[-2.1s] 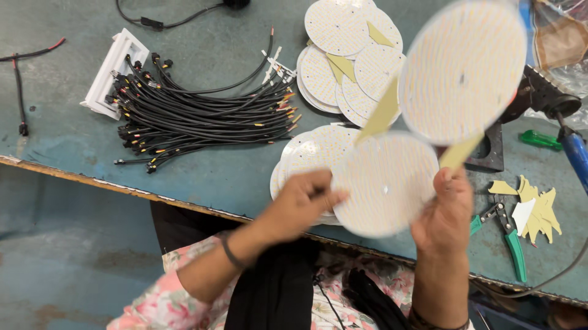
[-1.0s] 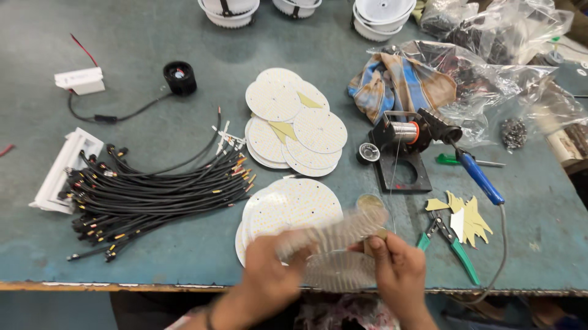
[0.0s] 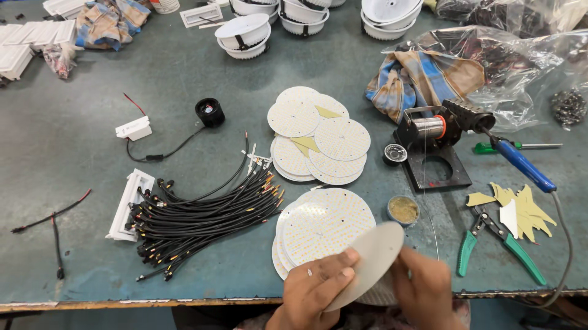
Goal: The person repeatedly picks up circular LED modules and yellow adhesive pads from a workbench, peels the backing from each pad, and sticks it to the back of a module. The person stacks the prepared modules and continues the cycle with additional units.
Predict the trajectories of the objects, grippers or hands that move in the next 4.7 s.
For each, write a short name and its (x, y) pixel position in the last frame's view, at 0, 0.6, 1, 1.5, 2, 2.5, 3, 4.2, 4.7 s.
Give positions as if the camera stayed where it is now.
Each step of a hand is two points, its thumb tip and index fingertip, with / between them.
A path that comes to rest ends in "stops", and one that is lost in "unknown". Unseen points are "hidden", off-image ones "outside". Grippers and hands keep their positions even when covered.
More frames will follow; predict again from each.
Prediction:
round white LED board: (365, 264) (319, 186) (335, 188) (310, 185) (410, 208) (421, 205) (382, 275) (329, 227) (329, 227)
round white LED board: (379, 290) (350, 267) (361, 284) (351, 290) (375, 310) (362, 320) (312, 307) (331, 245) (323, 231)
yellow tab: hidden (302, 240) (308, 240) (288, 240) (353, 238) (363, 239) (313, 221) (262, 192) (358, 243)
left hand: (335, 269)/(339, 254) (315, 224)/(327, 236) (333, 231)/(338, 237) (317, 233)/(321, 240) (355, 247)/(363, 252) (356, 246)/(362, 263) (304, 234)/(312, 246) (261, 208)/(273, 213) (345, 257)/(342, 259)
right hand: (385, 249)/(383, 250) (387, 254)/(382, 249) (395, 246)/(389, 240) (482, 205)/(475, 200) (436, 218)/(435, 197) (448, 224)/(442, 210) (426, 229)/(431, 223) (358, 240)/(350, 224) (364, 244)/(357, 233)

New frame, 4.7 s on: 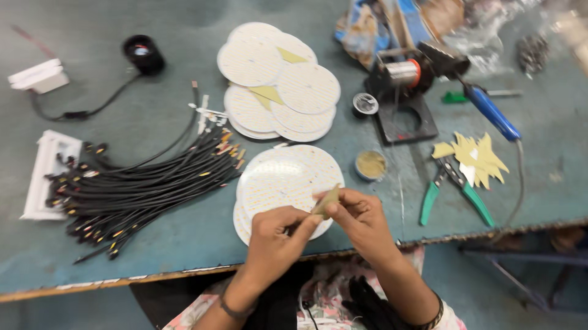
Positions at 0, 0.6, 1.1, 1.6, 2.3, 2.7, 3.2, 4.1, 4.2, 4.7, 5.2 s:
round white LED board: (249, 61) (249, 61) (249, 34) (320, 178) (321, 187) (311, 232) (292, 225) (313, 201) (312, 196) (331, 149) (295, 127)
round white LED board: (308, 88) (308, 88) (300, 79) (340, 249) (347, 284) (339, 271) (331, 269) (324, 269) (335, 275) (312, 239) (306, 223)
yellow tab: (326, 202) (470, 150) hidden hidden hidden hidden hidden hidden hidden hidden hidden
yellow tab: hidden hidden (287, 42) (377, 214) (374, 231) (374, 237) (368, 239) (359, 253) (360, 251) (367, 239) (431, 158)
yellow tab: hidden hidden (262, 71) (283, 231) (289, 244) hidden hidden (278, 247) (277, 248) (280, 189) (255, 177)
left hand: (312, 217)/(309, 219) (287, 96)/(265, 83) (246, 18)/(223, 11) (291, 176)/(284, 151) (296, 160)/(306, 147) (280, 218)/(276, 207) (258, 211)/(249, 199) (276, 172)/(281, 157) (274, 174)/(280, 159) (299, 199)/(305, 194) (280, 187)/(278, 170)
right hand: (332, 202)/(325, 191) (438, 165)/(463, 145) (408, 174)/(419, 152) (389, 181)/(374, 176) (367, 219)/(362, 219) (366, 251)/(388, 254) (357, 252)/(374, 255) (353, 252)/(370, 249) (363, 239)/(377, 240) (376, 237)/(383, 241) (428, 159)/(424, 156)

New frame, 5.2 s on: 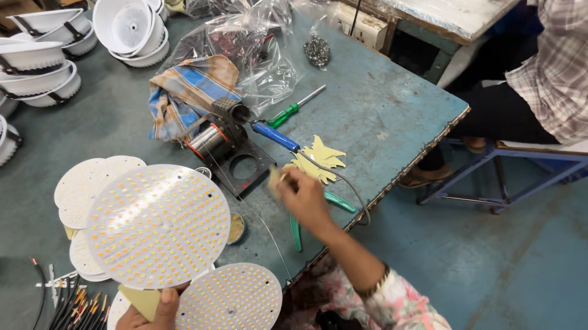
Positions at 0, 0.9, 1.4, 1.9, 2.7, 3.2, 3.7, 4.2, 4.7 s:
round white LED board: (159, 226) (175, 287) (171, 252) (146, 305) (146, 305) (146, 305) (146, 305) (146, 305) hidden
round white LED board: (229, 301) outside outside outside outside outside stops
round white LED board: (87, 190) (87, 190) (87, 190) (87, 190) (87, 190) (87, 190) (87, 190) (51, 199) (76, 174)
round white LED board: (87, 248) (87, 248) (87, 248) (87, 248) (87, 248) (87, 248) (93, 237) (98, 229) (159, 282)
yellow tab: (141, 301) (162, 320) outside outside outside (218, 297) (309, 151) hidden hidden
yellow tab: hidden hidden hidden hidden hidden hidden hidden (96, 197) (168, 207)
left hand: (172, 292)/(170, 273) (152, 325)/(194, 323) outside outside/(82, 328) outside (221, 314)/(218, 303) (120, 222)/(102, 229) (83, 214)/outside (95, 251)/(91, 243)
right hand: (271, 185)/(272, 182) (189, 251)/(180, 252) (179, 234)/(177, 202) (190, 319)/(188, 267) (190, 261)/(186, 233) (219, 265)/(218, 268) (302, 159)/(305, 138) (289, 203)/(284, 181) (211, 218)/(199, 209)

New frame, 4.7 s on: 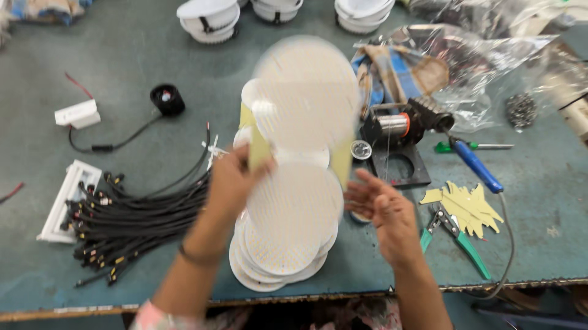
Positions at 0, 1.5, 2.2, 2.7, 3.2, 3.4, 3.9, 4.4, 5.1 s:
round white LED board: (306, 94) (349, 197) (340, 160) (330, 157) (373, 199) (391, 204) (401, 214) (318, 234) (288, 225)
round white LED board: (294, 214) (347, 283) (343, 256) (340, 262) (339, 292) (333, 284) (322, 289) (290, 300) (275, 216)
yellow tab: (342, 163) (397, 256) hidden hidden hidden hidden hidden hidden hidden
yellow tab: (258, 151) (297, 261) (302, 212) (294, 210) (318, 229) (321, 222) (319, 220) (292, 230) (221, 187)
left hand: (274, 158)/(271, 150) (317, 213)/(324, 215) (323, 219)/(330, 227) (314, 217)/(324, 224) (331, 237)/(337, 233) (315, 229)/(319, 246) (311, 228)/(312, 246) (283, 238)/(285, 255) (222, 202)/(231, 215)
right hand: (376, 198)/(361, 182) (390, 233)/(378, 237) (385, 222)/(387, 222) (413, 225)/(424, 230) (419, 217)/(404, 198) (419, 224)/(419, 201) (429, 230)/(420, 210) (326, 222)/(315, 212) (319, 237)/(322, 202)

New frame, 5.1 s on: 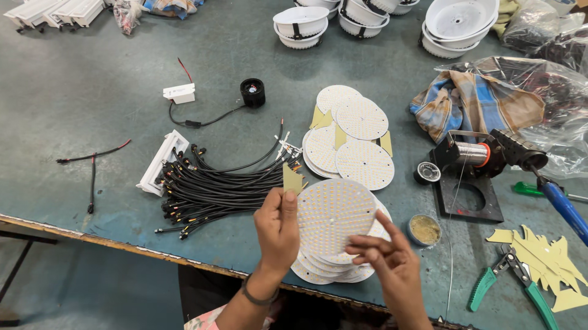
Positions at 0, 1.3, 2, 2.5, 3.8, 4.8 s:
round white LED board: (336, 217) (338, 228) (357, 215) stops
round white LED board: (361, 118) (361, 118) (361, 118) (361, 118) (339, 89) (422, 259)
round white LED board: (365, 165) (365, 165) (365, 165) (365, 165) (322, 144) (408, 293)
yellow tab: (292, 180) (279, 184) (506, 255) (526, 253) hidden hidden
yellow tab: (387, 143) (387, 143) (387, 143) (387, 143) (349, 130) hidden
yellow tab: (339, 137) (339, 137) (339, 137) hidden (310, 94) hidden
left hand: (292, 193)/(295, 207) (286, 197)/(285, 194) (359, 247)/(356, 240) (354, 137)/(321, 121) (327, 96)/(327, 97) (405, 272)/(402, 260)
right hand: (374, 250)/(379, 217) (365, 235)/(369, 224) (516, 259)/(511, 252) (517, 258)/(538, 240) (480, 271)/(484, 258) (467, 271)/(471, 271)

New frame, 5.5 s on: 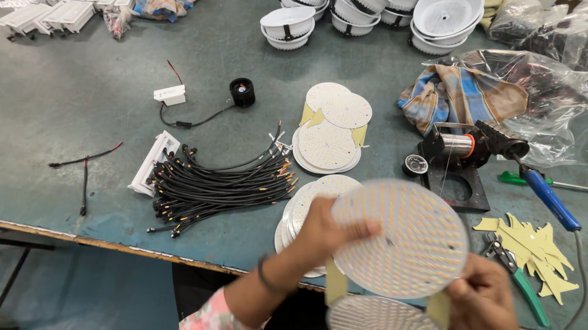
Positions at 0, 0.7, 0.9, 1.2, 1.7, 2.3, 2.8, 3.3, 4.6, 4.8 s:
round white LED board: (399, 238) (391, 243) (380, 246) (373, 245) (365, 223) (420, 187) (421, 193) (416, 195) (456, 245) (426, 279)
round white LED board: (381, 315) (380, 289) (380, 315) (377, 301) (372, 277) (369, 256) (365, 254) (371, 260) (359, 289) (350, 286)
yellow tab: (438, 309) (423, 268) (426, 293) (418, 281) (412, 256) (427, 249) (432, 255) (434, 253) hidden hidden
yellow tab: (335, 282) (331, 294) (329, 297) (330, 282) (327, 254) (336, 208) (332, 207) (339, 208) (369, 231) (361, 229)
left hand: (383, 236)/(382, 228) (375, 249)/(376, 231) (369, 246)/(371, 231) (358, 239)/(364, 230) (344, 230)/(351, 217) (348, 224)/(356, 219) (342, 223)/(346, 225) (347, 218)/(353, 219) (363, 237)/(358, 252) (351, 232)/(346, 244)
right hand: (445, 268)/(448, 271) (435, 259)/(437, 260) (435, 271)/(436, 269) (430, 267)/(430, 272) (417, 262)/(408, 257) (428, 259)/(421, 256) (416, 262)/(417, 262) (428, 267)/(437, 260) (484, 266)/(467, 236) (457, 301)/(432, 264)

